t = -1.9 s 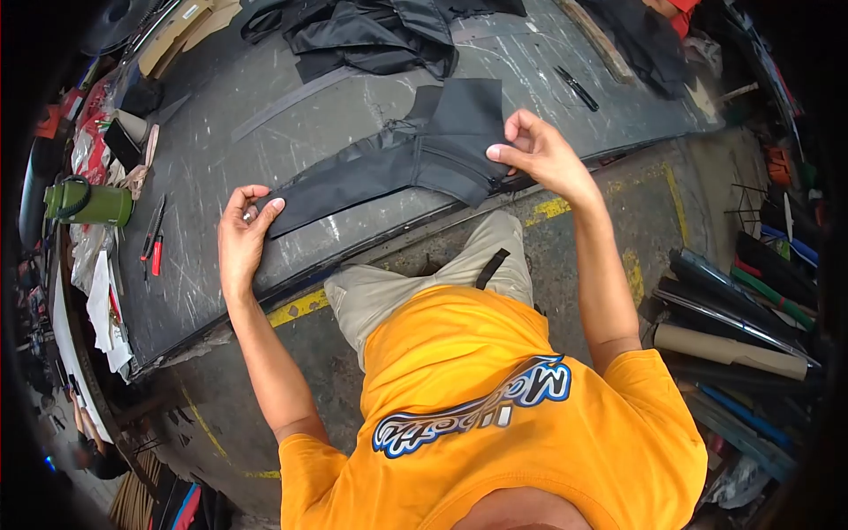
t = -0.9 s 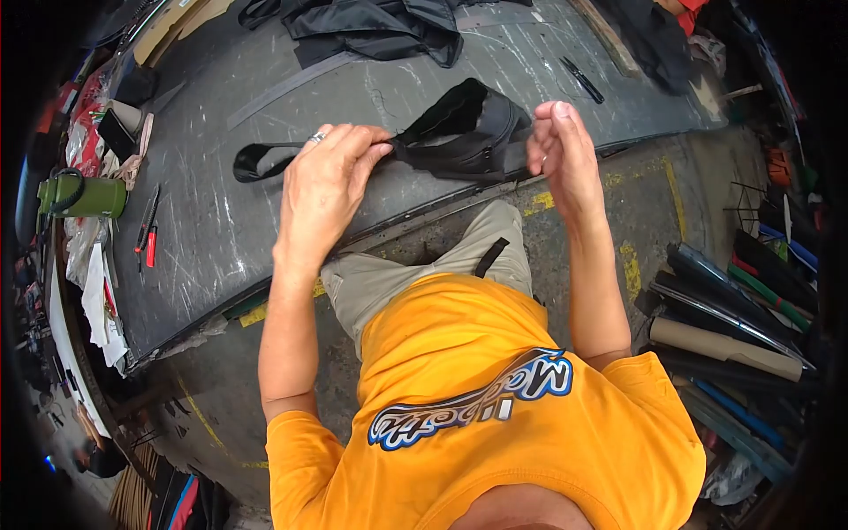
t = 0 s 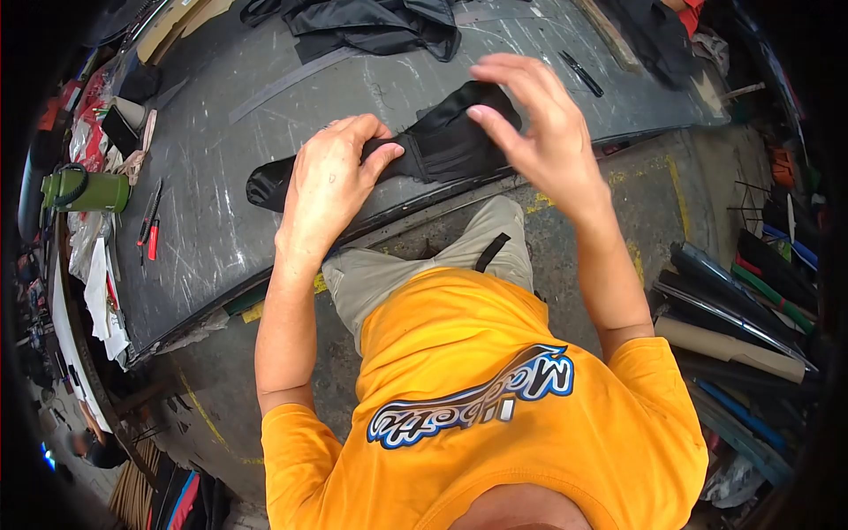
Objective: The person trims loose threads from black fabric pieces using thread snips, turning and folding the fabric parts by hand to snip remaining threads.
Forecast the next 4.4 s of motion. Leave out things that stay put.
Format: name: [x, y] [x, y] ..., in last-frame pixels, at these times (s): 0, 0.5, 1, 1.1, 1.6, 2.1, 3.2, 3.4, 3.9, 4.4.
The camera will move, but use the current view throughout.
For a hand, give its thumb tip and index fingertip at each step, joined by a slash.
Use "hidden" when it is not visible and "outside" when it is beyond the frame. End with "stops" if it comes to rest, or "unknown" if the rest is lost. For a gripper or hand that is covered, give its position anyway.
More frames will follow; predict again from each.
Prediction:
black fabric piece with zipper: [421, 150] [421, 165] [417, 164] [418, 165] [418, 171] [419, 180] stops
left hand: [392, 150]/[378, 139] [408, 171]/[403, 158] [407, 187]/[401, 180] [407, 187]/[401, 182] [409, 183]/[401, 173] stops
right hand: [474, 112]/[474, 77] [443, 167]/[440, 150] [440, 173]/[443, 162] stops

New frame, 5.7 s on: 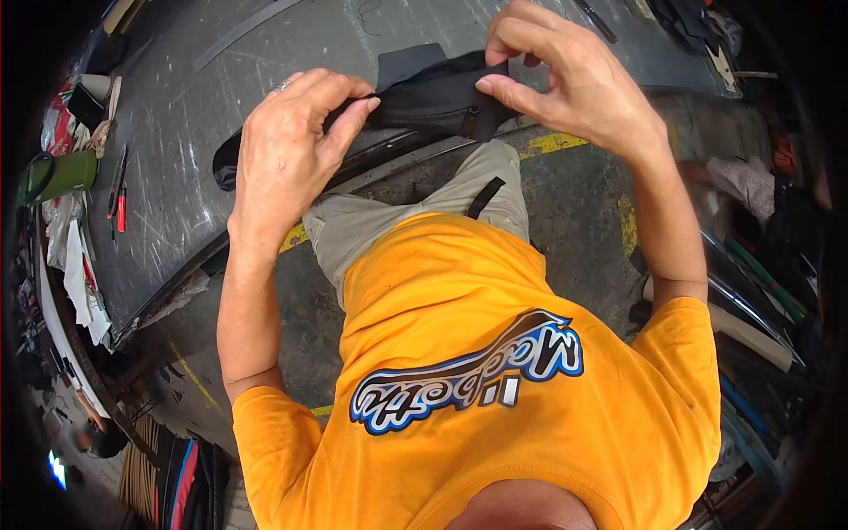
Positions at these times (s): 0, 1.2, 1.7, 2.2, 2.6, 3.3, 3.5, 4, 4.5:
black fabric piece with zipper: [404, 101] [400, 113] [397, 92] [350, 57] [358, 52] stops
black thread snips: [596, 21] [596, 21] [596, 21] [596, 21] [596, 21] [484, 62] [461, 81] [458, 83] [541, 19]
left hand: [370, 105]/[358, 96] [361, 122]/[347, 109] [353, 82]/[341, 61] [468, 91]/[461, 74] [450, 95]/[446, 89] [440, 89]/[438, 85] [442, 91]/[439, 85] [442, 92]/[437, 88] [448, 87]/[444, 68]
right hand: [499, 90]/[507, 61] [501, 90]/[494, 59] [487, 79]/[523, 76] [482, 86]/[514, 82] [605, 23]/[617, 10] [499, 75]/[484, 78] [484, 95]/[481, 105] [478, 95]/[489, 110] [538, 31]/[530, 41]

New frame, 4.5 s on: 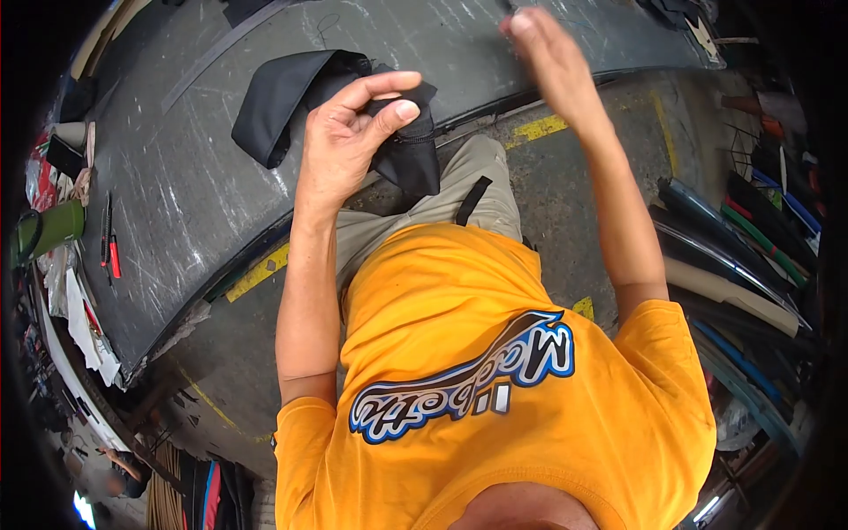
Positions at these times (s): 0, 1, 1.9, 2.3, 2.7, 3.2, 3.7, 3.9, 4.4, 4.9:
black fabric piece with zipper: [318, 77] [325, 78] [338, 117] [371, 107] [363, 119] [363, 125] [363, 130] [366, 135] [311, 131] [296, 138]
black thread snips: [509, 16] outside stops
left hand: [417, 105]/[410, 84] [441, 140]/[429, 101] [302, 113]/[296, 84] [352, 98]/[346, 74] [350, 102]/[341, 91] [348, 107]/[341, 91] [349, 112]/[342, 95] [350, 117]/[343, 100] [276, 136]/[263, 125] [242, 157]/[231, 150]
right hand: [508, 28]/[500, 39] [537, 5]/outside [390, 114]/[403, 76] [412, 103]/[406, 70] [387, 101]/[386, 76] [381, 102]/[387, 80] [375, 108]/[385, 83] unknown

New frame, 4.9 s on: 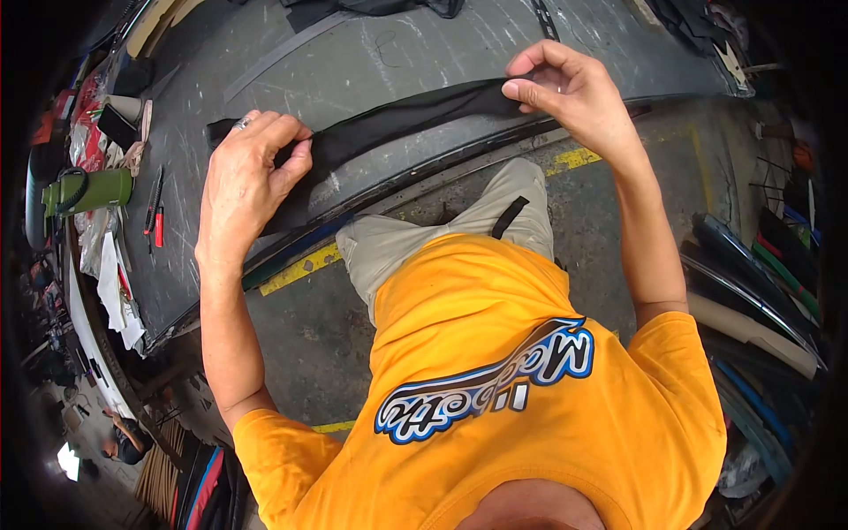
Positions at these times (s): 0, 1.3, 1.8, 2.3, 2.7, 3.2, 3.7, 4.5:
black fabric piece with zipper: [355, 135] [349, 146] [344, 120] [340, 122] [330, 125] [334, 121] stops
black thread snips: [545, 19] [545, 19] [545, 19] [545, 19] [551, 15] [497, 94] [463, 113] [473, 118]
left hand: [305, 145]/[296, 138] [294, 156]/[290, 148] [480, 120]/[480, 90] [470, 119]/[463, 105] [458, 119]/[453, 113] [456, 118]/[454, 111] [457, 121]/[453, 114] [457, 123]/[452, 119]
right hand: [510, 86]/[515, 79] [510, 92]/[513, 89] [492, 106]/[492, 104] [511, 70]/[512, 59] [560, 26]/[563, 15] [509, 105]/[485, 93] [485, 121]/[491, 138] [485, 118]/[499, 141]

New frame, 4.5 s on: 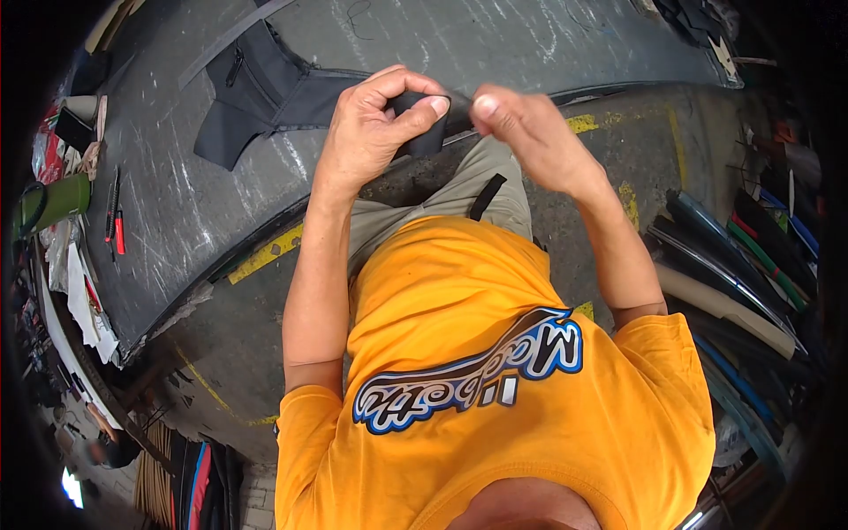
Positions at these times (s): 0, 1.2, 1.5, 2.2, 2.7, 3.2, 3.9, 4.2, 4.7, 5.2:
black fabric piece with zipper: [305, 98] [302, 101] [302, 102] [465, 117] [558, 57] [642, 147] [761, 181] [672, 133] [637, 119] [634, 116]
black thread snips: [466, 101] [519, 26] stops
left hand: [442, 104]/[436, 98] [441, 97]/[434, 87] [445, 97]/[442, 85] [516, 73]/[506, 39] [560, 126]/[531, 32] [695, 142]/[635, 81] [726, 212]/[686, 166] [648, 149]/[624, 128] [608, 112]/[599, 90] [619, 107]/[608, 83]
right hand: [477, 101]/[488, 125] [522, 22]/[525, 8] [495, 89]/[497, 66] [538, 72]/[534, 45] unknown

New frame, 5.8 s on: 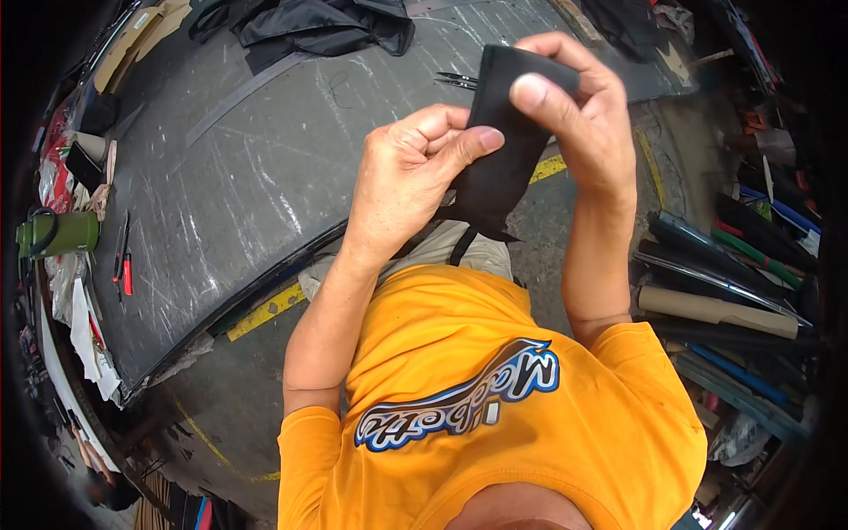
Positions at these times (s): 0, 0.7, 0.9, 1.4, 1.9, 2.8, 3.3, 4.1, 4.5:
black fabric piece with zipper: [510, 148] [462, 181] [446, 184] [435, 172] [420, 176] [405, 191] [407, 190] [409, 193] [414, 193]
black thread snips: [461, 81] [461, 81] [461, 81] [461, 81] [461, 81] [463, 95] [424, 154] [421, 153] [465, 77]
left hand: [495, 137]/[495, 129] [457, 128]/[455, 115] [459, 136]/[456, 120] [442, 139]/[441, 132] [420, 148]/[419, 147] [416, 162]/[413, 158] [418, 162]/[414, 157] [422, 165]/[416, 159] [426, 165]/[422, 157]
right hand: [519, 87]/[515, 71] [465, 159]/[459, 138] [453, 176]/[448, 156] [440, 184]/[456, 179] [420, 190]/[454, 186] [480, 102]/[477, 85] [441, 163]/[439, 169] [436, 158]/[446, 177] [464, 91]/[468, 68]

